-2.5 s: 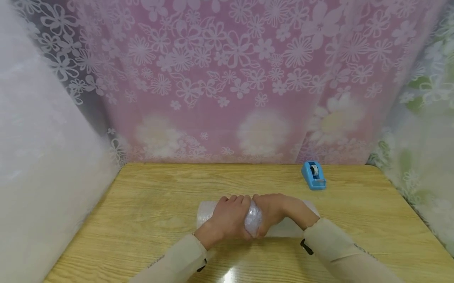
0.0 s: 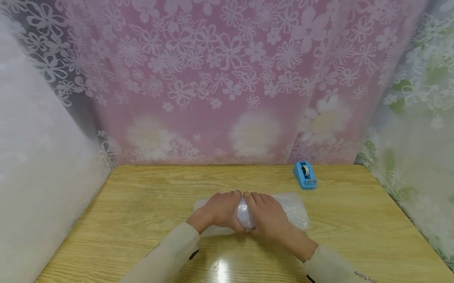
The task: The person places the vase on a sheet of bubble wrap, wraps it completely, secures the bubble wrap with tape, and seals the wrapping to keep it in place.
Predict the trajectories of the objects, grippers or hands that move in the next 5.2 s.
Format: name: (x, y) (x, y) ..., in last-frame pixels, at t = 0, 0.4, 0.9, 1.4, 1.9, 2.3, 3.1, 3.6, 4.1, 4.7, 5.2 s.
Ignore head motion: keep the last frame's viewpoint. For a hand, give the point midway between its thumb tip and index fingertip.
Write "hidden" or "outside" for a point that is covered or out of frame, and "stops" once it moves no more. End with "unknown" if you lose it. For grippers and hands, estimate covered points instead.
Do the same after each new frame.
right hand: (250, 212) (252, 213) (251, 213) (254, 216) (254, 215) (254, 215) (251, 212) (250, 213) (254, 198) (317, 174) (313, 183)

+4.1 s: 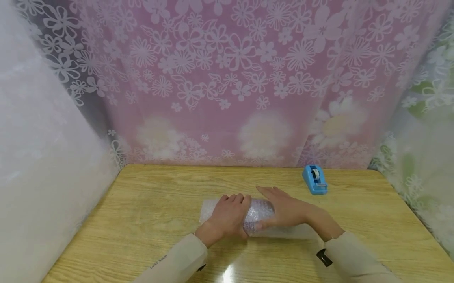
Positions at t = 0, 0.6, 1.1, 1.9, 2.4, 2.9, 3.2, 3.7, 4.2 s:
piece of clear tape: hidden hidden (320, 185) (320, 185) (320, 186) (320, 188) (319, 191) (320, 193) (312, 190)
right hand: (261, 202) (328, 179) (324, 188) (324, 188) (324, 188) (322, 190) (323, 192) (324, 193) (319, 191)

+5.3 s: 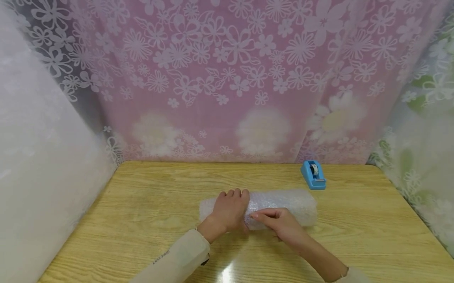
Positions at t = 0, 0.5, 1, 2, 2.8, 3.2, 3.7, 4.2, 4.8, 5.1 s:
right hand: (256, 214) (255, 213) (257, 216) (257, 217) (256, 225) (258, 222) (259, 218) (256, 225) (258, 224) (258, 222)

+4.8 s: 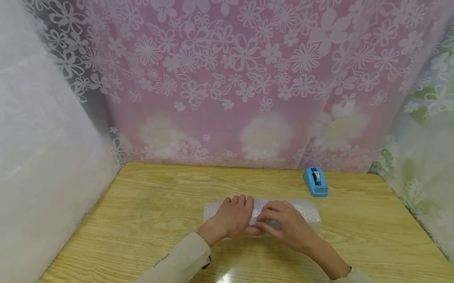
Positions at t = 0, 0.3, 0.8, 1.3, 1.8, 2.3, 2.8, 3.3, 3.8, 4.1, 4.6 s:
left hand: (259, 221) (259, 221) (260, 220) (261, 220) (263, 219) (262, 218) (263, 215) (266, 211) (258, 204) stops
right hand: (262, 225) (262, 223) (262, 216) (262, 213) (262, 213) (261, 213) (262, 211) (268, 205) (279, 205) (288, 215) (295, 238)

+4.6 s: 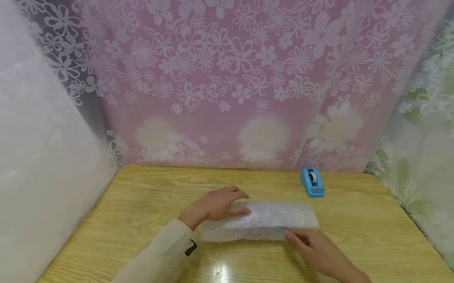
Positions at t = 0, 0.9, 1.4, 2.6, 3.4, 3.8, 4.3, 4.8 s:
vase rolled in bubble wrap: (259, 221) (258, 220) (255, 219) (250, 214) (249, 209) stops
left hand: (254, 204) (256, 205) (253, 205) (247, 199) (247, 194) stops
right hand: (292, 239) (281, 233) (272, 220) (260, 198) (259, 193) stops

